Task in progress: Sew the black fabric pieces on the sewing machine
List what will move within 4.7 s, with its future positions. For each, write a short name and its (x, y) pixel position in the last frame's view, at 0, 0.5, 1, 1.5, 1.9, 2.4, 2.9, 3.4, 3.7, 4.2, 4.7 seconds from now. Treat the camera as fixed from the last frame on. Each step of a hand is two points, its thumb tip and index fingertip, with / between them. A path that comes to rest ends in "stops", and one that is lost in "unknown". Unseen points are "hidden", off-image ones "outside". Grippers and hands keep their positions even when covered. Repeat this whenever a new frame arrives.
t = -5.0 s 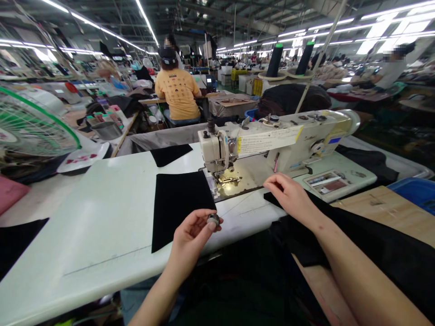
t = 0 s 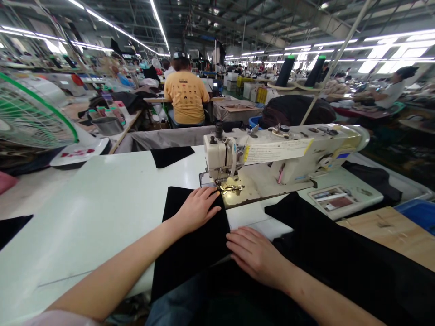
black fabric piece: (190, 237) (192, 235) (193, 234) (194, 221) (192, 201) (188, 175) (177, 175) (173, 171) (161, 155) hidden hidden
black fabric piece: (360, 263) (360, 263) (360, 263) (360, 263) (360, 263) (360, 263) (360, 263) (360, 263) (360, 263) (386, 269) (426, 203)
left hand: (220, 207)/(221, 194) (219, 204)/(221, 192) (218, 208)/(221, 198) (221, 253)/(229, 242) (219, 232)/(225, 220) (214, 198)/(218, 193) (207, 195)/(208, 181) (192, 186)/(203, 181) (198, 179)/(202, 168) (211, 207)/(213, 196) (234, 222)/(243, 210)
right hand: (234, 255)/(226, 246) (233, 253)/(226, 243) (235, 255)/(228, 247) (233, 250)/(228, 243) (226, 225)/(222, 220) (220, 201)/(219, 197) (246, 240)/(238, 228) (266, 247)/(260, 239) (314, 236)/(312, 229) (309, 244)/(305, 247) outside

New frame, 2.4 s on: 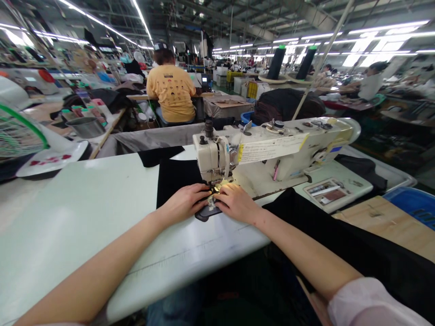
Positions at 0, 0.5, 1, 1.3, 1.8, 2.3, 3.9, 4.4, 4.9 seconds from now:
black fabric piece: (179, 180) (167, 181) (162, 176) (147, 159) hidden hidden hidden hidden hidden
black fabric piece: (357, 252) (357, 252) (357, 252) (357, 252) (385, 263) (426, 199) outside (161, 284) (170, 286)
left hand: (208, 201)/(213, 196) (202, 199)/(201, 184) (184, 191)/(197, 183) (191, 182)/(195, 170) (206, 212)/(208, 199) (231, 229)/(240, 216) outside (104, 309)/(102, 325) (120, 304)/(122, 303)
right hand: (216, 204)/(214, 200) (245, 245)/(236, 233) (266, 251)/(259, 243) (313, 235)/(311, 227) (308, 243)/(305, 246) outside (234, 320)/(212, 318) (234, 297)/(215, 299) (238, 295)/(216, 300)

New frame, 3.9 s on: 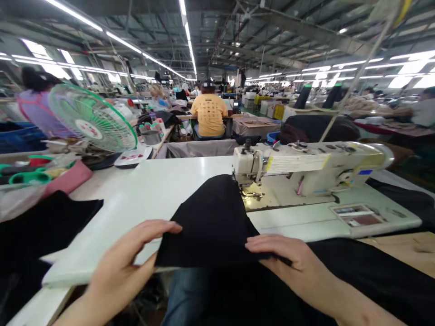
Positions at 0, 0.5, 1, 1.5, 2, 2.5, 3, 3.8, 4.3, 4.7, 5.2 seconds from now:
black fabric piece: (212, 226) (219, 229) (222, 236) (214, 241) (209, 220) (208, 228) (232, 230) (234, 225) (237, 223) (243, 218) (227, 213)
left hand: (155, 245)/(169, 229) (181, 240)/(185, 243) (185, 243)/(189, 241) (177, 277)/(190, 269) (189, 197)/(188, 204) (191, 202)/(191, 202) (204, 206)/(202, 204) (206, 196)/(202, 198) (205, 197)/(196, 198) (210, 199)/(195, 200) (205, 176)/(198, 176)
right hand: (263, 257)/(250, 251) (259, 265)/(246, 259) (262, 264)/(247, 258) (269, 273)/(248, 266) (232, 199)/(233, 202) (230, 204)/(231, 208) (269, 211)/(268, 211) (273, 207)/(273, 204) (273, 206)/(271, 204) (274, 201)/(275, 202) (264, 230)/(266, 219)

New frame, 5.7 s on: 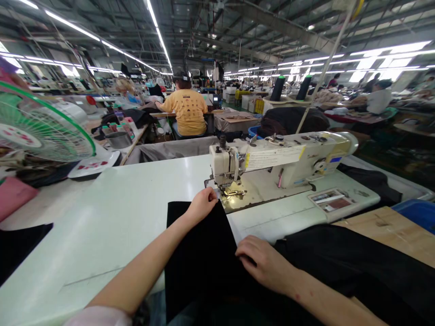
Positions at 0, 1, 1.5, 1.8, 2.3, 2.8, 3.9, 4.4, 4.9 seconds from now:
black fabric piece: (200, 254) (200, 230) (197, 202) (195, 188) (190, 182) (183, 182) stops
black fabric piece: (360, 267) (360, 267) (360, 267) (360, 267) (360, 267) (360, 267) (390, 268) (371, 268) (314, 269)
left hand: (214, 201)/(214, 202) (226, 223)/(228, 220) (224, 227)/(231, 222) (220, 209)/(226, 207) (215, 198)/(214, 186) (215, 220)/(221, 218) (307, 276)/(319, 264) (312, 289)/(327, 281) (275, 249)/(282, 241)
right hand: (244, 257)/(237, 262) (244, 253)/(234, 252) (232, 221)/(225, 218) (228, 204)/(224, 204) (261, 222)/(256, 216) (322, 259)/(310, 254) (363, 262)/(352, 262) unknown

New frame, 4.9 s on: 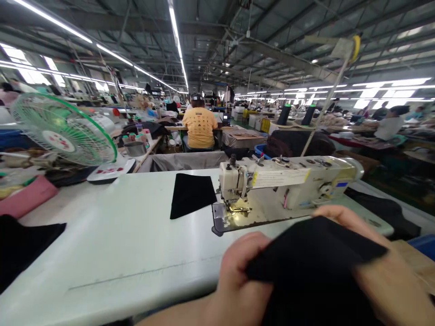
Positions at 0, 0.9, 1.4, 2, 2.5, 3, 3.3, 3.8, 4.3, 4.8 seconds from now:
black fabric piece: (316, 272) (211, 215) (207, 154) (226, 270) (211, 245) (213, 246) (213, 243) (217, 240) (220, 238) (228, 236)
left hand: (283, 262)/(289, 257) (211, 174)/(208, 180) unknown

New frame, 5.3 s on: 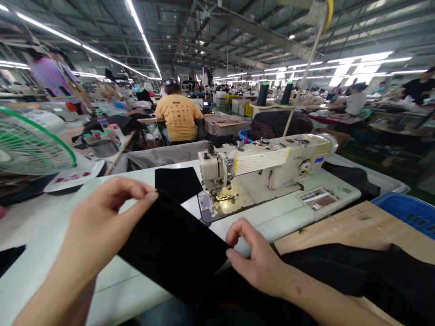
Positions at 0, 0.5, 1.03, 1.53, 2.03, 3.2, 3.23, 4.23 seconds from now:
black fabric piece: (173, 246) (193, 258) (193, 244) (192, 221) (187, 196) (161, 187) stops
black fabric piece: (364, 276) (364, 276) (364, 276) (364, 276) (364, 276) (320, 247) (321, 247) (223, 260)
left hand: (159, 194)/(147, 199) (208, 206)/(207, 206) (209, 197)/(209, 192) (220, 261)/(231, 251) (213, 218)/(218, 216) (219, 235)/(227, 230) (225, 239)/(232, 228) (197, 197)/(196, 204)
right hand: (232, 250)/(231, 244) (238, 262)/(232, 267) (236, 255)/(229, 259) (235, 253)/(224, 249) (223, 214)/(217, 215) (328, 246)/(317, 237) (324, 244)/(316, 236) (259, 198)/(260, 205)

